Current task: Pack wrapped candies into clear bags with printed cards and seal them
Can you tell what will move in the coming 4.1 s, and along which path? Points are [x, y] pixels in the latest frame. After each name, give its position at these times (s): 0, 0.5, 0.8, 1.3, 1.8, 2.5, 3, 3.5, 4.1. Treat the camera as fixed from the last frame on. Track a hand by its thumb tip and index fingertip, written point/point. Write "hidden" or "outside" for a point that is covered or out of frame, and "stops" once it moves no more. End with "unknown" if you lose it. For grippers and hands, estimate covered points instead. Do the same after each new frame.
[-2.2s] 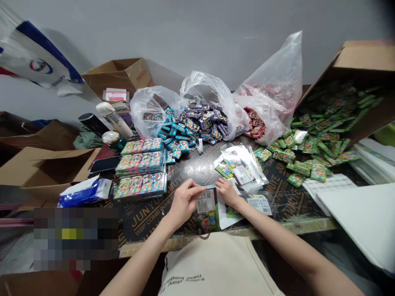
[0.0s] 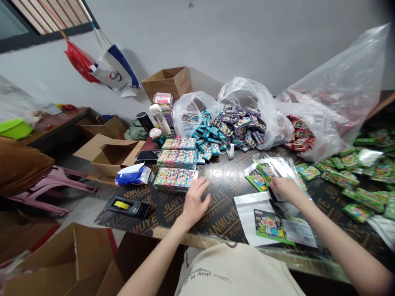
clear candy bag with printed card: [272, 177] [229, 201] [200, 191] [225, 207] [230, 209] [231, 200] [230, 199] [213, 216] [214, 214]
blue wrapped candy: hidden hidden hidden hidden hidden hidden hidden [215, 147] [235, 198]
left hand: [208, 195]/[211, 182] [229, 187]/[239, 190] [201, 179]/[209, 180] [226, 197]/[236, 195] [232, 196]/[237, 191] [224, 186]/[224, 189] [225, 188]/[226, 183] [224, 209]/[221, 203] [238, 192]/[239, 195]
right hand: [274, 181]/[277, 185] [233, 204]/[228, 196] [237, 193]/[231, 186] [230, 199]/[236, 195] [239, 186]/[244, 169] [233, 210]/[228, 205] [235, 196]/[234, 184] [213, 148]/[217, 142] [240, 213]/[236, 184]

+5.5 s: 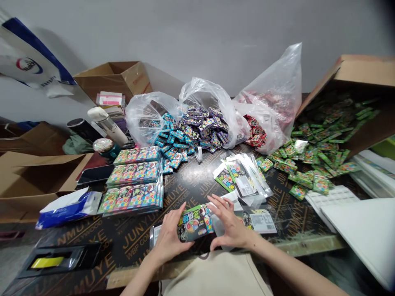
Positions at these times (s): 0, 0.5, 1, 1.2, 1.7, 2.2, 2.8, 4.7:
clear candy bag with printed card: [185, 228] [179, 230] [177, 235] [177, 235] [177, 235] [177, 240] [178, 242] hidden
purple wrapped candy: hidden hidden hidden [209, 152] [203, 197] [227, 213] [218, 229] hidden
left hand: [189, 241]/[185, 204] [187, 245]/[188, 210] [205, 207]/[206, 202] [202, 208]/[203, 204] [203, 203]/[200, 201] [202, 217]/[202, 217] [224, 229]/[223, 212] unknown
right hand: [211, 246]/[207, 207] [212, 145]/[214, 132] [216, 150]/[217, 138] [212, 156]/[212, 149] [211, 210]/[209, 186] [222, 220]/[219, 199] [216, 241]/[202, 219] [255, 135]/[257, 133]

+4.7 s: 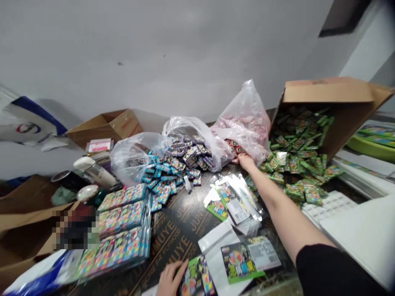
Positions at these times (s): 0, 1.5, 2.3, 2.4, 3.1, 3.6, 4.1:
clear candy bag with printed card: hidden outside outside outside outside [181, 295] outside
red wrapped candy: hidden [198, 265] [215, 258] [212, 270] [212, 281] [216, 280] [216, 283]
right hand: [236, 155]/[238, 152] [203, 294]/[197, 247] [217, 279]/[214, 247] [217, 287]/[212, 249] outside/[207, 264] outside/[213, 254] outside/[207, 264]

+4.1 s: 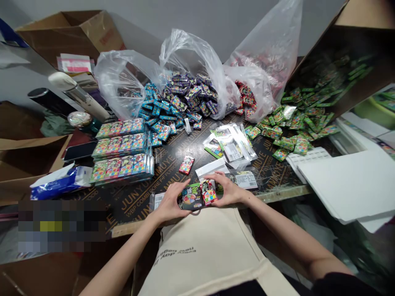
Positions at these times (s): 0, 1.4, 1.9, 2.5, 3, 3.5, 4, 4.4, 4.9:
clear candy bag with printed card: [183, 197] [180, 196] [173, 200] [174, 198] [173, 200] [177, 195] [184, 175] [187, 189] [185, 188]
green wrapped candy: hidden [226, 166] [208, 185] [204, 192] [208, 192] [198, 189] hidden hidden hidden
left hand: [191, 209]/[191, 180] [211, 181]/[210, 172] [198, 195]/[198, 183] [183, 205]/[183, 182] [182, 202]/[182, 184] [184, 207]/[182, 181] [191, 171]/[184, 160] [183, 175]/[187, 174] [179, 167]/[183, 163]
right hand: [213, 204]/[203, 180] [241, 168]/[233, 161] [212, 197]/[207, 176] [211, 205]/[203, 183] [218, 201]/[205, 183] [203, 199]/[192, 179] [199, 155]/[196, 153] [198, 165]/[197, 166] [200, 163]/[197, 160]

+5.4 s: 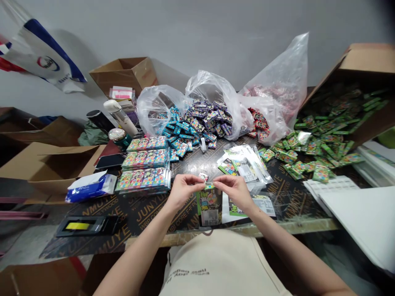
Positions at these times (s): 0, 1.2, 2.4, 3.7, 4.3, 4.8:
clear candy bag with printed card: [209, 206] [211, 204] [211, 203] [207, 208] [195, 192] [205, 207]
left hand: [206, 185]/[205, 183] [204, 192]/[211, 186] [202, 191]/[205, 192] [205, 191]/[205, 191] [173, 201]/[174, 195] [196, 190]/[199, 186]
right hand: [215, 184]/[213, 182] [235, 181]/[233, 178] [236, 182]/[236, 185] [203, 184]/[201, 174] [212, 186]/[212, 172] [228, 178]/[230, 165]

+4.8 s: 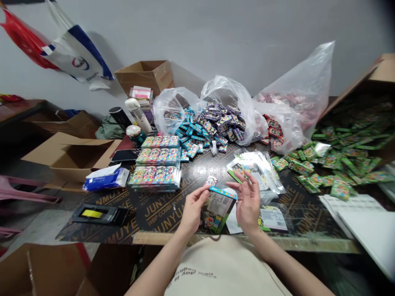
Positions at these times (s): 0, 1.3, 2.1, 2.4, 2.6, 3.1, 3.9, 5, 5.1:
left hand: [209, 192]/[211, 187] [213, 195]/[213, 196] [207, 201]/[221, 197] [210, 201]/[221, 195] [209, 200]/[219, 194] [209, 199]/[218, 193] [209, 199]/[218, 194] [215, 202]/[213, 202] [214, 200]/[212, 200]
right hand: [243, 183]/[245, 170] [225, 196]/[220, 193] [221, 192]/[221, 190] [222, 190]/[222, 193] [223, 191]/[222, 193] [222, 190]/[222, 191] [224, 193]/[222, 195] [212, 197]/[218, 196] [211, 197]/[217, 195]

